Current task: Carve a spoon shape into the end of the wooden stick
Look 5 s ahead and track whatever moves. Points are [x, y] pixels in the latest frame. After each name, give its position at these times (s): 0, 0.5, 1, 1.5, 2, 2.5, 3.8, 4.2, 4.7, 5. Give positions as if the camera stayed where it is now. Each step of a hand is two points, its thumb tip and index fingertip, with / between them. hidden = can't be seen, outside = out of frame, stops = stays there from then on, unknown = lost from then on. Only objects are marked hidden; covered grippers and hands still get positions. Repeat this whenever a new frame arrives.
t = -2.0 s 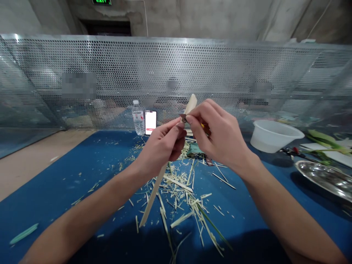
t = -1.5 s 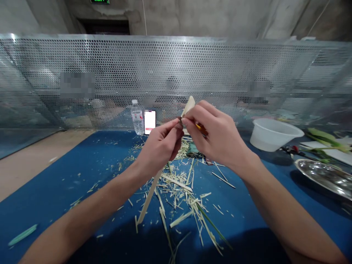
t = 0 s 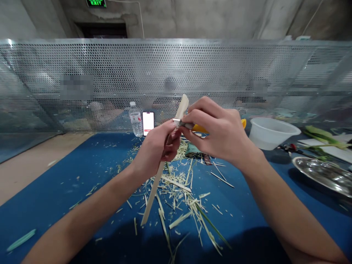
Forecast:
flat pale bamboo stick: [163, 160] [163, 159] [160, 154] [158, 154] [156, 154] [152, 153] [155, 158] [156, 158] [157, 159] [161, 153]
yellow utility knife: [206, 128] [206, 127] [197, 128] [199, 125] [197, 124] [192, 128] [192, 126] [194, 127] [203, 116] [200, 130]
left hand: [178, 123]/[173, 139] [180, 123]/[177, 136] [171, 113]/[168, 136] [170, 115]/[163, 134] [174, 117]/[161, 137] [171, 117]/[161, 135] [181, 123]/[180, 140] [185, 125]/[186, 135] [180, 123]/[180, 134] [183, 124]/[191, 126]
right hand: [185, 126]/[185, 126] [184, 124]/[184, 124] [178, 126]/[178, 119] [180, 127]/[173, 123] [182, 129]/[176, 127] [178, 129]/[175, 123] [181, 124]/[176, 122] [181, 125]/[176, 125] [189, 114]/[189, 114] [176, 122]/[186, 124]

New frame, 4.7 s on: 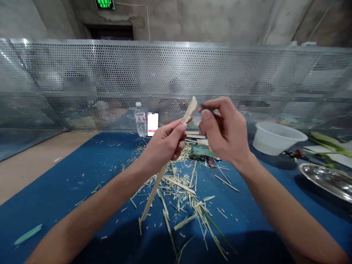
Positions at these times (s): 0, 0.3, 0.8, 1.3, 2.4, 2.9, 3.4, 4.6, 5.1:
flat pale bamboo stick: [167, 159] [171, 152] [173, 152] [174, 153] [166, 189] stops
yellow utility knife: [216, 117] [211, 131] [222, 130] [187, 163] [192, 156] [190, 164] stops
left hand: [191, 124]/[191, 135] [196, 125]/[202, 127] [190, 127]/[199, 125] [188, 127]/[191, 126] [181, 164]/[182, 161] [184, 164]/[182, 162] [184, 161]/[182, 164] stops
right hand: [202, 115]/[201, 116] [187, 122]/[198, 125] [207, 104]/[210, 115] [173, 151]/[175, 156] [190, 160]/[190, 155] [185, 165]/[184, 160] stops

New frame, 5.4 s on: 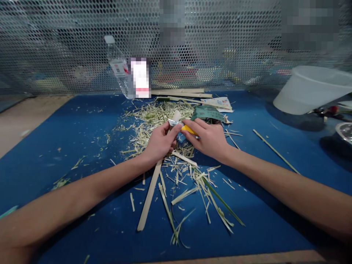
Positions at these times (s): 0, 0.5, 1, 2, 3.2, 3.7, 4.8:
flat pale bamboo stick: [158, 167] [158, 169] [157, 174] [155, 176] [151, 161] [160, 160] [158, 93]
left hand: [182, 125]/[178, 131] [180, 124]/[177, 132] [176, 129]/[178, 129] [181, 127]/[174, 134] [168, 113]/[172, 111] [179, 108]/[190, 109] [167, 82]/[167, 55]

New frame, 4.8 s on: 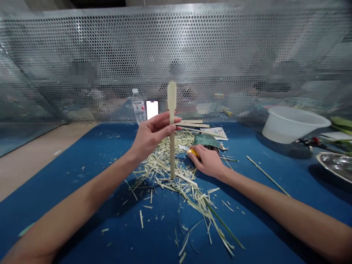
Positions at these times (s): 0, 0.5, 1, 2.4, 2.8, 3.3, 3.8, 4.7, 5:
flat pale bamboo stick: [172, 132] [171, 133] [172, 133] [171, 133] [172, 133] [173, 129] [155, 133] [161, 159] [160, 161]
yellow utility knife: [194, 153] [194, 152] [194, 153] [193, 152] [194, 152] [193, 152] [197, 149] [200, 159] [199, 160]
left hand: [178, 127]/[178, 113] [177, 129]/[176, 113] [177, 133]/[176, 113] [174, 134]/[174, 112] [175, 134]/[175, 113] [178, 129]/[178, 114] [178, 126]/[179, 119] [196, 168]/[183, 162] [196, 168]/[182, 161]
right hand: [190, 154]/[189, 150] [190, 154]/[189, 151] [190, 154]/[189, 151] [190, 154]/[189, 151] [190, 154]/[189, 151] [190, 154]/[189, 151] [194, 151]/[193, 145] [195, 164]/[190, 156] [194, 163]/[191, 157]

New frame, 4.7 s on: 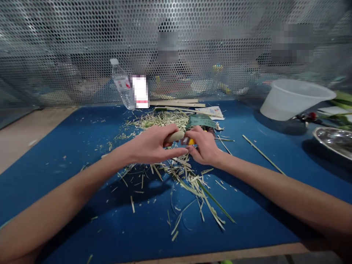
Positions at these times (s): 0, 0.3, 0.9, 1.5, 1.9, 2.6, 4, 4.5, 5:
flat pale bamboo stick: [144, 144] [144, 146] [143, 148] [142, 151] [142, 152] [143, 151] [146, 151] [146, 151] [140, 140]
yellow utility knife: [192, 142] [191, 142] [191, 142] [193, 138] [193, 141] [193, 142] [193, 142] [194, 141] [195, 132]
left hand: [187, 152]/[172, 146] [187, 152]/[170, 145] [187, 151]/[172, 148] [185, 146]/[173, 147] [188, 155]/[173, 147] [191, 149]/[174, 151] [190, 151]/[175, 150] [191, 149]/[175, 149] [179, 126]/[178, 126]
right hand: [186, 147]/[181, 138] [186, 147]/[182, 140] [185, 146]/[183, 142] [187, 142]/[186, 139] [188, 147]/[185, 143] [187, 146]/[186, 143] [189, 147]/[186, 145] [190, 144]/[188, 145] [193, 133]/[192, 138]

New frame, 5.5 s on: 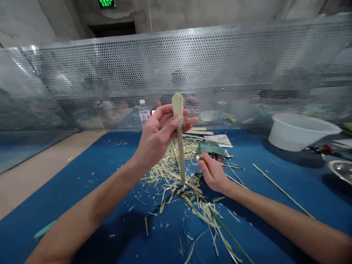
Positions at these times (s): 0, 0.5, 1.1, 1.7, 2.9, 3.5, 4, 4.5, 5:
flat pale bamboo stick: [180, 141] [185, 141] [184, 142] [171, 149] [175, 158] [174, 159] [174, 159] [175, 156] [188, 154]
yellow utility knife: [202, 159] [202, 160] [201, 161] [202, 161] [208, 162] [208, 161] [208, 163] [208, 157] [206, 163]
left hand: [181, 116]/[182, 112] [191, 127]/[188, 110] [189, 128]/[184, 109] [179, 110]/[174, 111] [208, 170]/[191, 162] [209, 168]/[192, 166] [208, 170]/[191, 163] [208, 161]/[192, 158] [179, 111]/[179, 105]
right hand: [198, 162]/[199, 166] [198, 163]/[199, 166] [198, 163]/[198, 166] [197, 163]/[197, 165] [204, 165]/[203, 165] [203, 163]/[203, 164] [205, 166]/[203, 166] [206, 160]/[206, 163] [202, 163]/[202, 167]

